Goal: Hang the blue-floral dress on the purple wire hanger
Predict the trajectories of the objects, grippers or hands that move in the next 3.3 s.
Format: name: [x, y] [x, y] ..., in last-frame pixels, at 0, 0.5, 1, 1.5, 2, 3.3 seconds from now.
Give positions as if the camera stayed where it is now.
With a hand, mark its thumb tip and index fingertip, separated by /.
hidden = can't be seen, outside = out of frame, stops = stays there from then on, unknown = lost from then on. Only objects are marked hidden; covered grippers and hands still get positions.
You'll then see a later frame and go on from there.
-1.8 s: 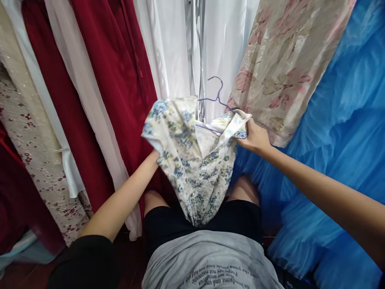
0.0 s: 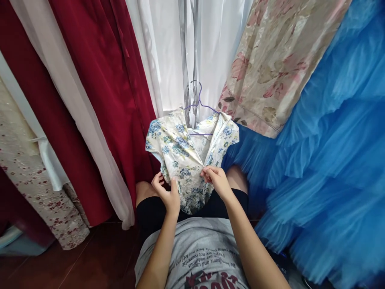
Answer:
blue-floral white dress: [191, 161] [197, 152] [195, 156] [195, 159] [208, 154] [198, 176]
left hand: [177, 178]/[167, 172] [205, 175]/[205, 176] [200, 176]/[202, 176] [193, 104]/[194, 107] unknown
right hand: [204, 168]/[203, 177] [205, 156]/[202, 162] [203, 113]/[200, 113] [201, 122]/[201, 127] [206, 145]/[202, 148] [220, 146]/[218, 142]

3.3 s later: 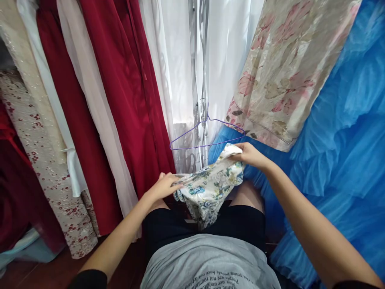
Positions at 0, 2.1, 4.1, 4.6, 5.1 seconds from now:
blue-floral white dress: [208, 189] [215, 165] hidden [199, 172] [202, 171]
purple wire hanger: [208, 127] [210, 118] hidden [199, 125] [199, 125]
left hand: [182, 186]/[180, 184] [188, 146]/[183, 137] unknown
right hand: [229, 159]/[228, 155] [253, 124]/[249, 130] [208, 177]/[200, 175] [201, 179]/[204, 184] [209, 177]/[212, 185]

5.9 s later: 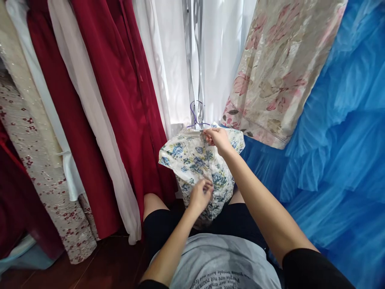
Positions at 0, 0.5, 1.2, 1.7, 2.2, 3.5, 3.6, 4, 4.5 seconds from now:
blue-floral white dress: [202, 167] [198, 173] [207, 198] [206, 199] [238, 192] [190, 180] [192, 180] [201, 179] [203, 172]
left hand: [213, 187]/[213, 185] [191, 127]/[193, 127] [189, 169]/[189, 171] [206, 169]/[208, 164] [228, 199]/[226, 201] [176, 136]/[175, 133] [179, 135]/[180, 134] [174, 138]/[180, 136] [169, 137]/[168, 132]
right hand: [203, 130]/[203, 135] [200, 144]/[206, 148] [205, 171]/[201, 168] [206, 177]/[205, 183] [257, 158]/[245, 159] [206, 157]/[205, 155] [209, 161]/[206, 150] [231, 146]/[234, 124] [233, 143]/[234, 145]

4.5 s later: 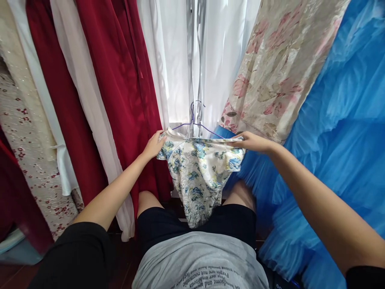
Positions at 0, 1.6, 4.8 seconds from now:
left hand: [166, 136]/[166, 131] [155, 147]/[157, 148] [204, 193]/[201, 185]
right hand: [229, 145]/[230, 147] [223, 145]/[217, 147] [212, 162]/[202, 151]

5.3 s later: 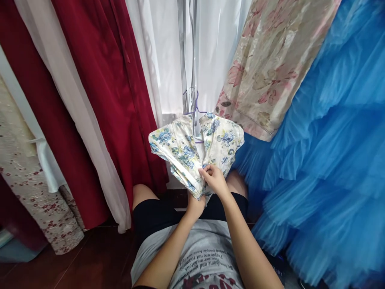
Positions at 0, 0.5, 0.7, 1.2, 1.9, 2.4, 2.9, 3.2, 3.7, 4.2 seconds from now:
blue-floral white dress: [197, 157] [196, 161] [195, 163] [196, 157] [196, 161] [192, 160] [206, 160] [211, 161] [210, 174] [204, 193]
right hand: [200, 170]/[205, 175] [202, 175]/[204, 181] [201, 177]/[204, 183] [201, 168]/[205, 173] [203, 136]/[204, 141] [195, 149]/[197, 151] [211, 150]/[214, 154] [231, 163]/[235, 161] [215, 148]/[208, 157] [208, 169]/[204, 166]

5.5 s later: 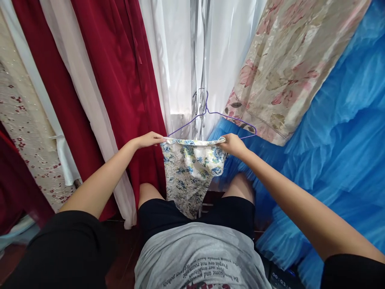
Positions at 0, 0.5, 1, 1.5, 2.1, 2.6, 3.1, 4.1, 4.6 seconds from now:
blue-floral white dress: [189, 170] [188, 172] [186, 171] [189, 172] [199, 169] [204, 163] [201, 161] hidden hidden
purple wire hanger: [208, 120] [208, 120] [208, 120] [208, 120] [207, 115] [202, 113] [204, 113] hidden hidden
left hand: [161, 134]/[160, 134] [158, 133]/[159, 137] [152, 140]/[154, 143] [176, 124]/[181, 123] [186, 124]/[188, 127] [169, 130]/[171, 128] [170, 150]/[166, 145] unknown
right hand: [217, 144]/[220, 147] [214, 145]/[217, 146] [216, 146]/[216, 148] [217, 149]/[213, 150] [237, 132]/[240, 127] unknown

